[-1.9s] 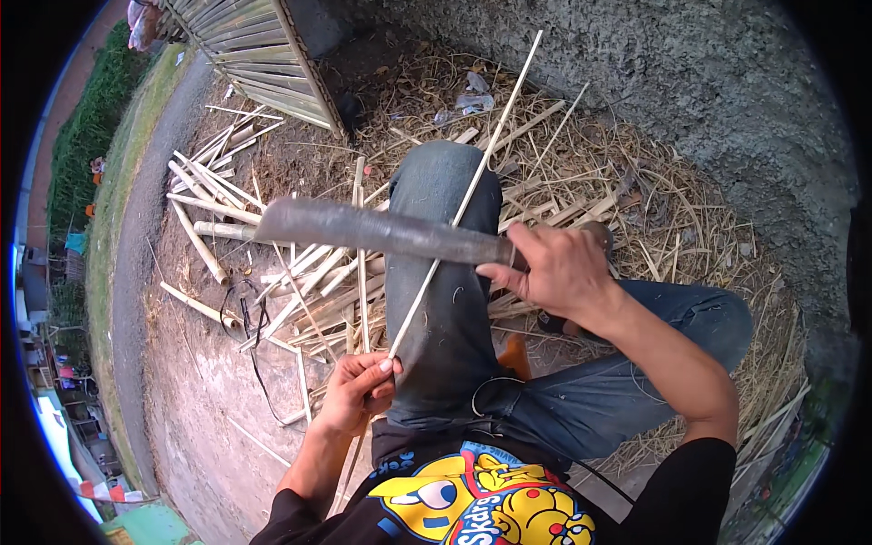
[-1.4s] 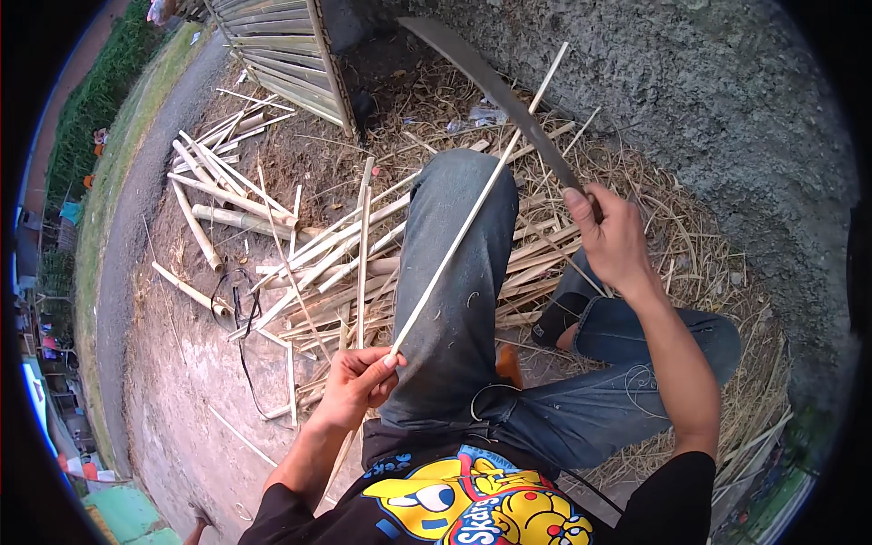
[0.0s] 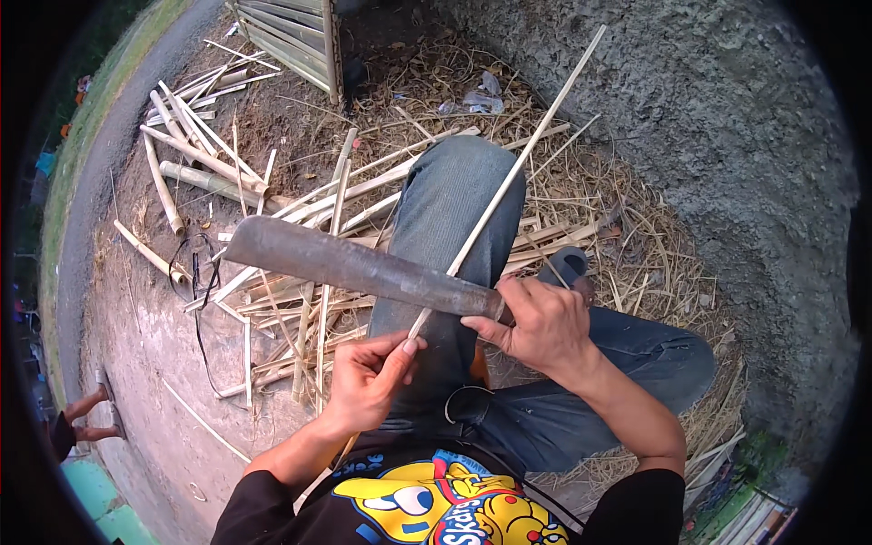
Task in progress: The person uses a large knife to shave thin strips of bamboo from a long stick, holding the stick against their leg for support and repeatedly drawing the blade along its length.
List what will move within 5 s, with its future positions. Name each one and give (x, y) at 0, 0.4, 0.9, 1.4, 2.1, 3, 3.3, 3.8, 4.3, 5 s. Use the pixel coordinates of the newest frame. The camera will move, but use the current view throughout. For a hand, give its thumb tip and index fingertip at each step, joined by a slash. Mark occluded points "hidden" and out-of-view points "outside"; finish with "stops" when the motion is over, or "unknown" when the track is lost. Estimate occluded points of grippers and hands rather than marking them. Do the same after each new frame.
machete with wooden handle: (402, 282) (481, 166) (625, 108) (632, 112) (415, 239) (534, 118) (505, 136) (499, 151) (585, 123) (591, 132)
long thin bamboo strip: (456, 264) (455, 266) (450, 267) (432, 274) (432, 287) (430, 290) (417, 288) (406, 294) (397, 297) (408, 304)
left hand: (412, 336)/(427, 340) (412, 342)/(426, 347) (369, 372)/(380, 381) (337, 353)/(342, 364) (404, 323)/(408, 337) (394, 343)/(401, 347) (384, 335)/(392, 353) (370, 352)/(377, 368) (360, 356)/(365, 358) (358, 355)/(361, 343)
right hand: (474, 308)/(514, 279) (529, 240)/(559, 237) (638, 141)/(633, 168) (578, 159)/(599, 164) (476, 290)/(512, 274) (571, 197)/(593, 206) (553, 216)/(573, 229) (548, 233)/(570, 237) (609, 197)/(611, 226) (609, 190)/(612, 220)

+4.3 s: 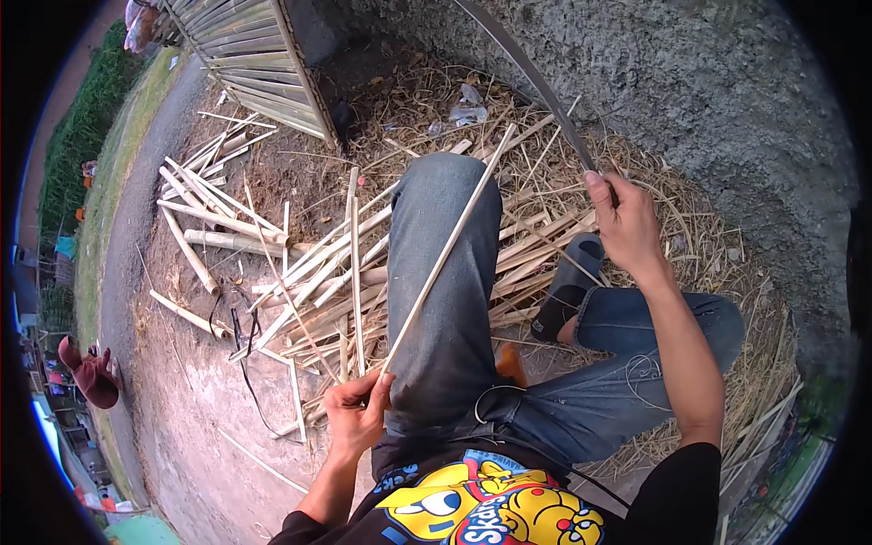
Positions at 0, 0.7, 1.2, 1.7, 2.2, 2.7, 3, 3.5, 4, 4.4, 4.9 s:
machete with wooden handle: (556, 109) (569, 115) (607, 126) outside (607, 66) (598, 147) stops
long thin bamboo strip: (413, 313) (421, 318) (427, 303) (339, 24) (315, 60) (496, 60) (552, 66) (521, 106) (532, 51) (509, 19) (492, 14)
left hand: (386, 372)/(392, 374) (384, 372)/(383, 360) (389, 347)/(388, 335) (267, 98)/(264, 86) (442, 45)/(458, 31) (308, 61)/(301, 48) (246, 105)/(250, 104) (327, 57)/(288, 15) (298, 59)/(285, 62) (271, 59)/(258, 60) (436, 41)/(438, 40)
right hand: (582, 174)/(598, 202) (582, 168)/(599, 196) (548, 195)/(567, 200) (652, 66)/(678, 73) (636, 73)/(667, 38) (693, 123)/(691, 127) (735, 177)/(740, 191) (718, 170)/(723, 174) (731, 168)/(736, 178) (717, 165)/(715, 184) (660, 132)/(664, 156)

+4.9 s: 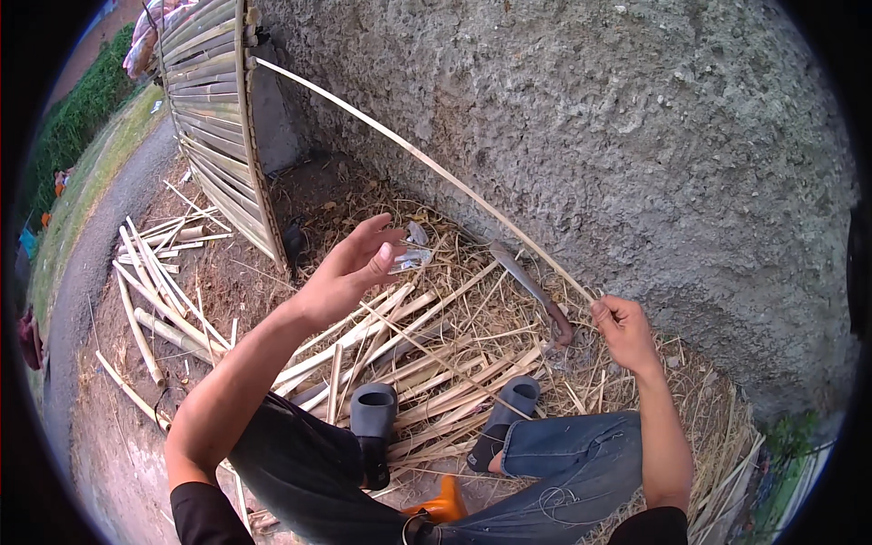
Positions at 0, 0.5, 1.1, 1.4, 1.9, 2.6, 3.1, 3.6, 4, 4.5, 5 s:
machete with wooden handle: (537, 290) (537, 290) (537, 290) (537, 290) (532, 293) (598, 281) (334, 390) (304, 441) (360, 211) (307, 390) (292, 427)
long thin bamboo strip: (443, 173) (427, 218) (382, 277) (323, 264) (319, 352) (326, 456) (327, 464) (325, 462) (332, 463) (321, 456) (321, 474)
left hand: (381, 235)/(385, 213) (374, 239)/(382, 228) (367, 231)/(392, 231) (228, 182)/(249, 151) (73, 286)/(77, 260) (303, 495)/(317, 501) (321, 484)/(331, 500) (323, 473)/(336, 489) (331, 483)/(343, 496) (310, 465)/(329, 483) (309, 510)/(330, 527)
right hand: (595, 300)/(597, 320) (559, 356)/(561, 374) (512, 448)/(514, 446) (537, 394)/(540, 377) (553, 325)/(564, 313) (611, 312)/(615, 311) (407, 459)/(422, 445) (354, 454)/(395, 417) (394, 250)/(432, 271) (365, 430)/(401, 414) (343, 465)/(383, 437)

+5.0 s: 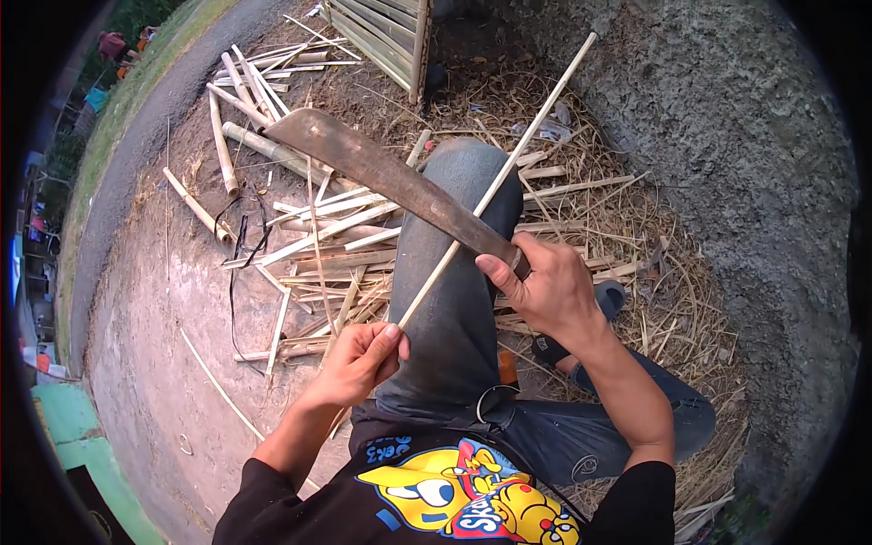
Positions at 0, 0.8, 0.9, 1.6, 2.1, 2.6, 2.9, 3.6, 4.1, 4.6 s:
machete with wooden handle: (436, 207) (544, 105) (512, 122) (456, 183) (641, 103) (485, 198) (465, 238) (503, 195) (671, 136) (546, 174)
long thin bamboo strip: (429, 282) (447, 258) (444, 261) (437, 253) (437, 251) (441, 266) (441, 271) (431, 269) (440, 252) (449, 238)
left hand: (395, 322)/(406, 352) (389, 336)/(390, 370) (391, 336)/(392, 369) (373, 351)/(373, 378) (370, 353)/(376, 372) (390, 329)/(388, 334) (387, 331)/(386, 331) (361, 336)/(363, 333) (369, 329)/(370, 327) (390, 308)/(389, 312)
right hand: (476, 267)/(516, 259) (548, 171)/(571, 194) (530, 184)/(553, 202) (499, 220)/(538, 208) (644, 141)/(627, 178) (528, 236)/(565, 236) (503, 275)/(538, 261) (546, 223)/(578, 214) (668, 188)/(647, 219) (560, 235)/(570, 240)

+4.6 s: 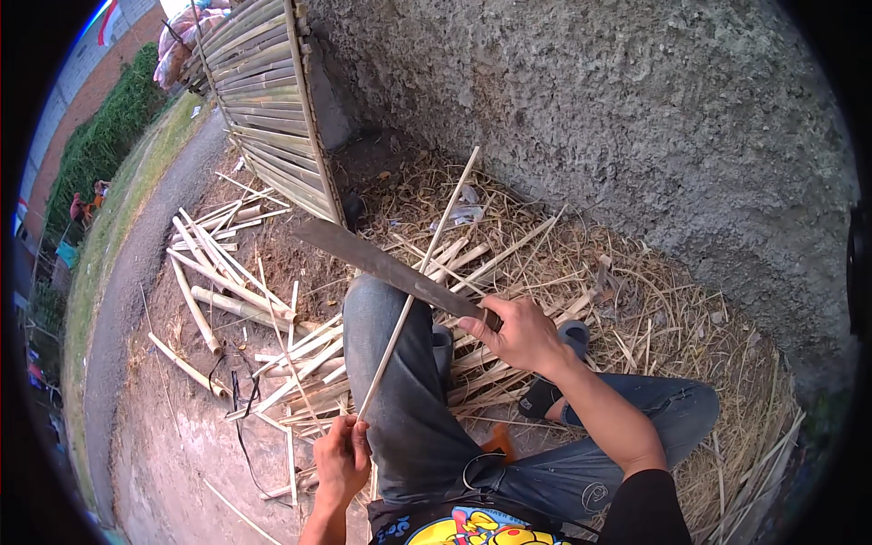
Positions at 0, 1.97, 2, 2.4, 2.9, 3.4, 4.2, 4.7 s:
machete with wooden handle: (416, 283) (555, 228) (558, 227) (548, 228) (459, 275) (396, 326) (493, 259) (495, 260)
long thin bamboo strip: (388, 352) (382, 367) (383, 370) (376, 367) stops
left hand: (360, 420)/(361, 424) (294, 428)/(294, 434) (295, 427)/(294, 433) (291, 422)/(289, 427) (299, 418)/(297, 421) (317, 410)/(314, 413) (319, 404)/(318, 403) (332, 397)/(330, 397)
right hand: (463, 319)/(485, 315) (551, 263)/(540, 288) (554, 261)/(543, 286) (549, 266)/(541, 291) (488, 316)/(494, 336) (443, 354)/(457, 367) (499, 301)/(503, 327) (500, 297)/(502, 322)

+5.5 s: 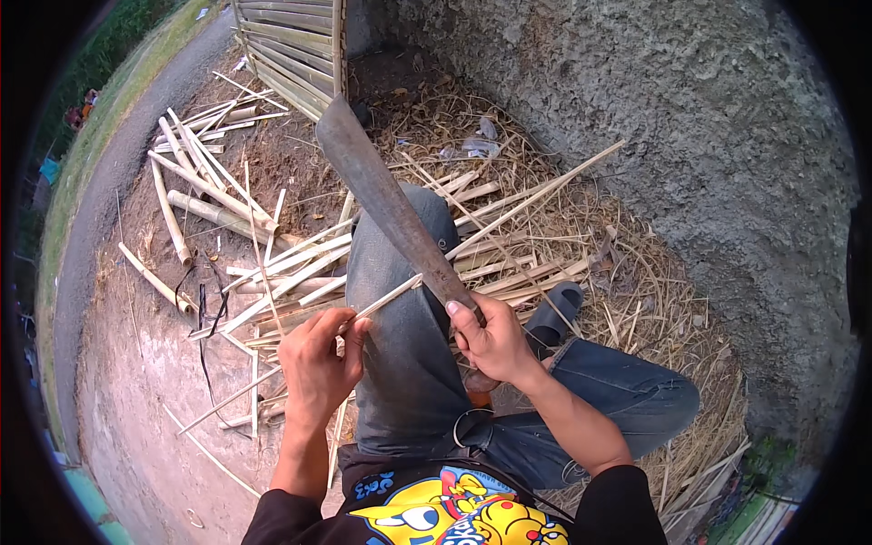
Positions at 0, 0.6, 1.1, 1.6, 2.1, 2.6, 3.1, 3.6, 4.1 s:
machete with wooden handle: (413, 241) (382, 272) (399, 261) (392, 264) (409, 245) (425, 235) (424, 240) (507, 201) (593, 180)
long thin bamboo strip: (384, 300) (398, 303) (403, 304) (406, 303) (403, 304) (404, 298) (399, 304) (403, 302) (375, 308)
left hand: (355, 320)/(348, 314) (347, 331)/(344, 328) (364, 323)/(361, 321) (370, 326)/(362, 330) (364, 330)/(365, 341) (364, 332)/(365, 348) (366, 333)/(366, 349) (359, 337)/(361, 347) (257, 365)/(256, 383)
right hand: (452, 301)/(456, 319) (440, 317)/(450, 331) (449, 311)/(457, 329) (445, 315)/(452, 327) (454, 304)/(459, 317) (462, 297)/(464, 307) (460, 304)/(464, 318) (518, 258)/(511, 280) (591, 220)/(578, 245)

